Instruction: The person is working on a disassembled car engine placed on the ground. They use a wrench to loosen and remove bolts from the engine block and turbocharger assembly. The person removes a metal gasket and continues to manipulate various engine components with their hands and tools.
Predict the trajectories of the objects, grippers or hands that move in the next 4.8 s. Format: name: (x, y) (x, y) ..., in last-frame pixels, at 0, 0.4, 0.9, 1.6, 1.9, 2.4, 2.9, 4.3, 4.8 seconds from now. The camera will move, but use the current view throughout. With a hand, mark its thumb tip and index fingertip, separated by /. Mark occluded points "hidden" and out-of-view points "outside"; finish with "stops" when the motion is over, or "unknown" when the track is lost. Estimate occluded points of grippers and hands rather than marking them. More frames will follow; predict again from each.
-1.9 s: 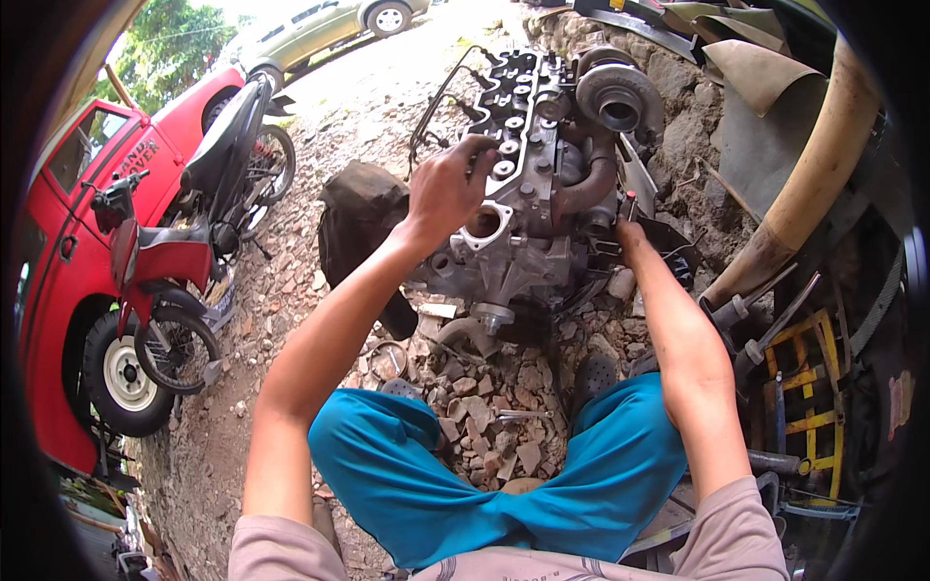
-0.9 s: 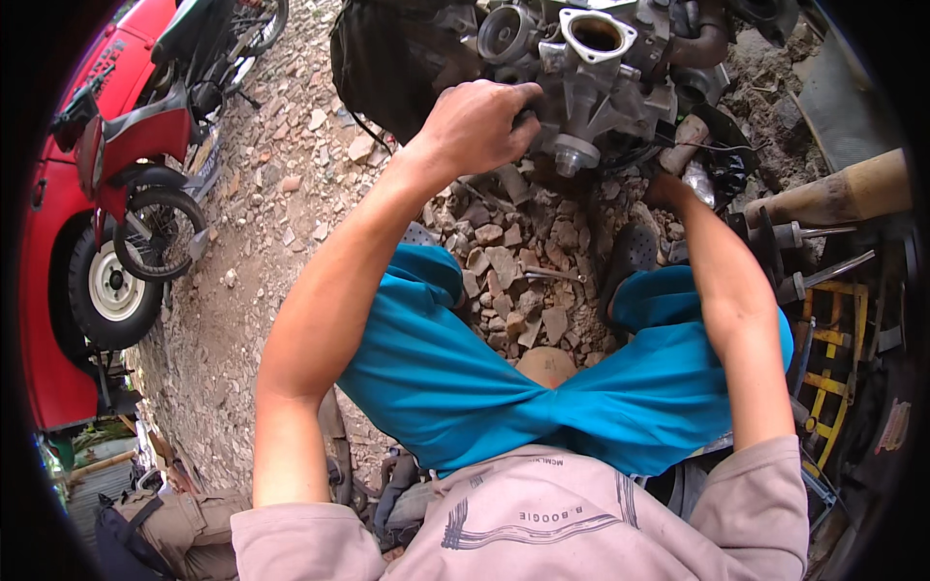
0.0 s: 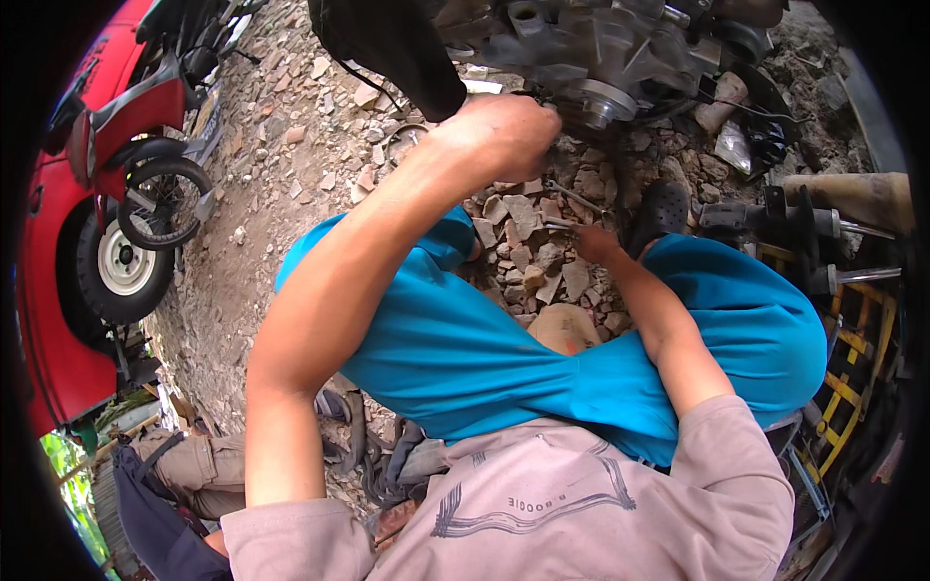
silver L-shaped socket wrench: hidden (575, 223) (561, 223) (715, 133) (702, 147) (798, 20) hidden hidden hidden
left hand: (539, 163)/(525, 143) (526, 173)/(517, 156) (528, 156)/(522, 144) outside unknown
right hand: (581, 243)/(574, 228) (572, 244)/(565, 227) (576, 239)/(577, 234) (756, 116)/(758, 107) (723, 142)/(714, 127) (672, 165)/(678, 170) unknown

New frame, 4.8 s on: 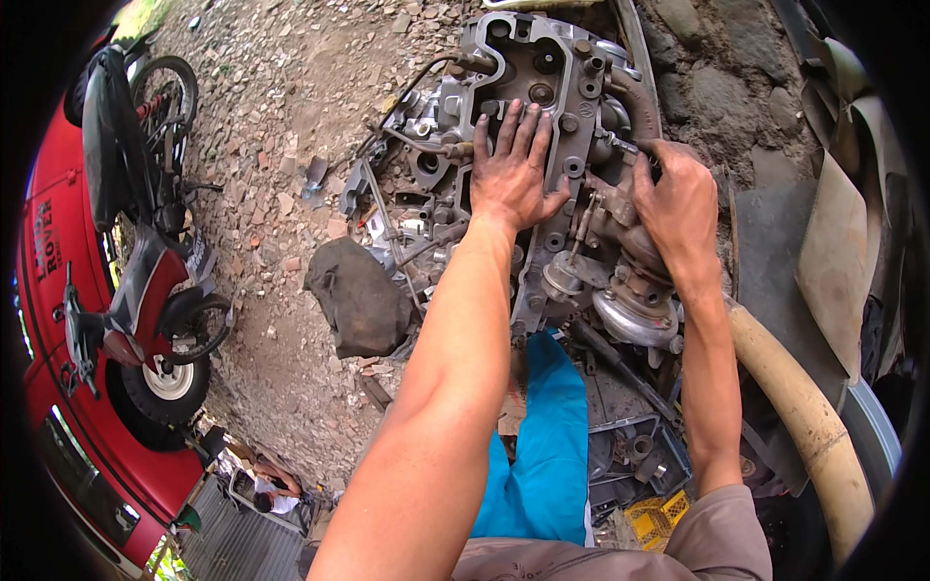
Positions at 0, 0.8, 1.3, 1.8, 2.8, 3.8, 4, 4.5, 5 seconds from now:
silver L-shaped socket wrench: (631, 147) (628, 105) (634, 145) (624, 149) (623, 96) (630, 133) (626, 138) (619, 156) (623, 118)
right hand: (645, 158)/(650, 144) (638, 70)/(649, 74) (649, 151)/(656, 136) (633, 156)/(645, 148) (620, 76)/(630, 88) (631, 138)/(637, 125) (628, 149)/(631, 132) (625, 169)/(619, 148) (632, 87)/(636, 108)

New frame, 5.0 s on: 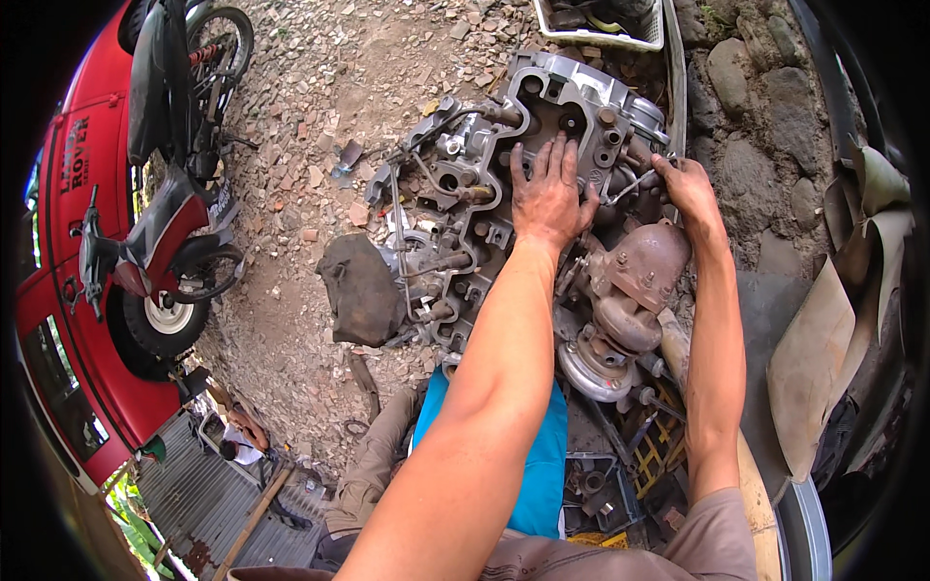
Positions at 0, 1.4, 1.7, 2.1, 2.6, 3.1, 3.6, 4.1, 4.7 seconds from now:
silver L-shaped socket wrench: (636, 183) (635, 181) (650, 190) (629, 210) (624, 224) (624, 222) (621, 225) (637, 182) (630, 209)
right hand: (651, 156)/(652, 175) (649, 151)/(648, 168) (662, 181)/(663, 182) (628, 218)/(634, 204) (624, 233)/(625, 216) (625, 234)/(625, 216) (623, 236)/(619, 215) (651, 156)/(651, 172) (631, 219)/(635, 204)

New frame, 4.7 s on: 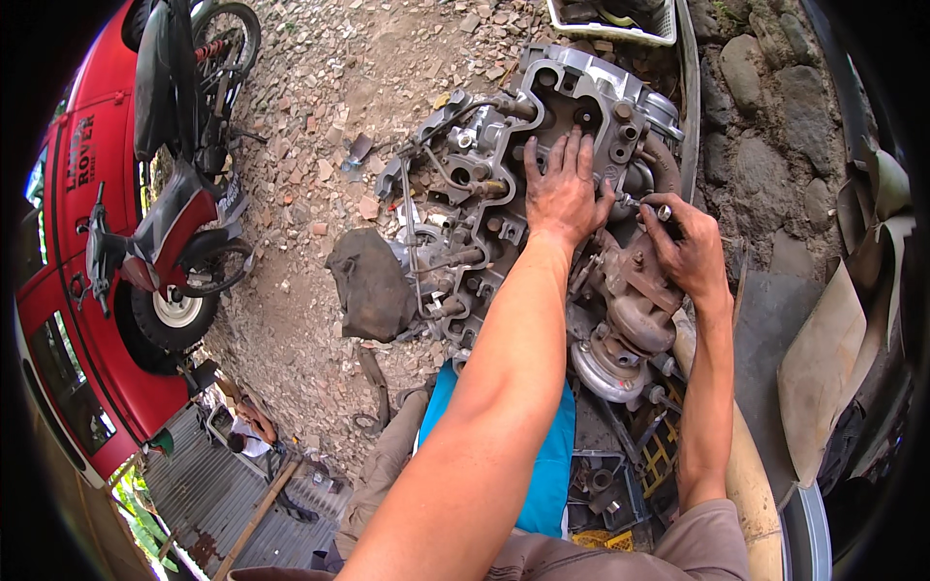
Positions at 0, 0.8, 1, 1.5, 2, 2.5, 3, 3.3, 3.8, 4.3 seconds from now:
silver L-shaped socket wrench: (647, 206) (655, 178) (667, 182) (643, 212) (601, 224) (657, 179) (647, 205) (642, 205) (656, 178) (643, 203)
right hand: (647, 217)/(652, 201) (671, 156)/(665, 173) (680, 175)/(681, 176) (641, 222)/(644, 205) (611, 235)/(604, 213) (669, 159)/(668, 174) (646, 214)/(648, 197) (641, 211)/(644, 194) (668, 158)/(665, 173) (643, 211)/(647, 196)

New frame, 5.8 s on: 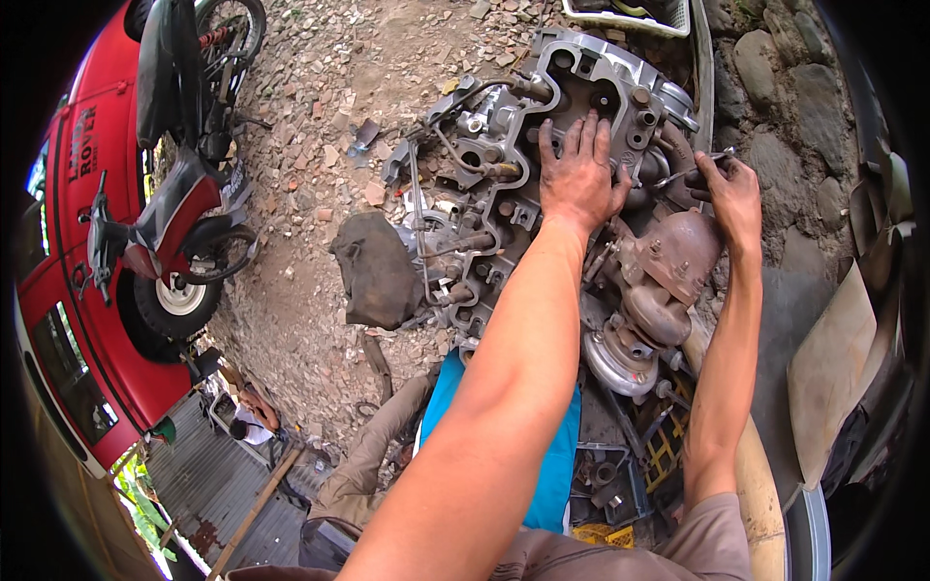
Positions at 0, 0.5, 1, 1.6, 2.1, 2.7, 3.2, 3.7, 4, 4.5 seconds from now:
silver L-shaped socket wrench: (689, 171) (658, 187) (672, 168) (660, 188) (662, 163) (670, 177) (667, 156) (672, 172) (660, 181) (667, 156)
right hand: (694, 152)/(695, 163) (653, 191)/(660, 181) (684, 147)/(684, 160) (655, 190)/(668, 179) (665, 156)/(674, 146) (665, 176)/(676, 166) (662, 150)/(670, 144) (668, 168)/(679, 155) (652, 182)/(666, 169) (666, 140)/(677, 142)

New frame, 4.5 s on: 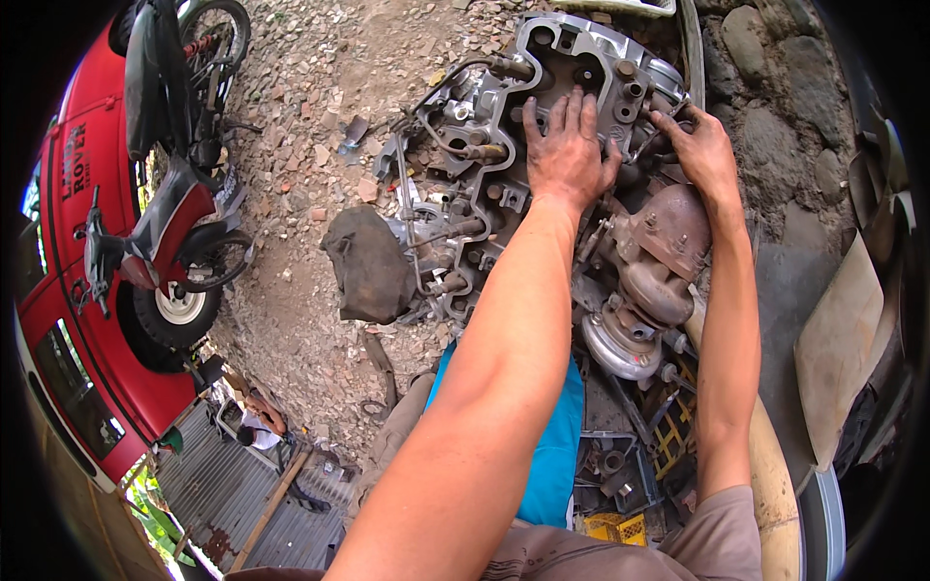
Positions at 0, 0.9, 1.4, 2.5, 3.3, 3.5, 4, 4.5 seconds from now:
silver L-shaped socket wrench: (658, 131) (645, 163) (671, 126) (658, 131) (643, 161) (651, 140) (662, 131) (652, 147)
right hand: (656, 114)/(668, 117) (639, 167)/(646, 141) (667, 117)/(677, 114) (653, 120)/(662, 123) (635, 164)/(646, 142) (641, 141)/(652, 122) (655, 122)/(665, 115) (636, 146)/(646, 121)

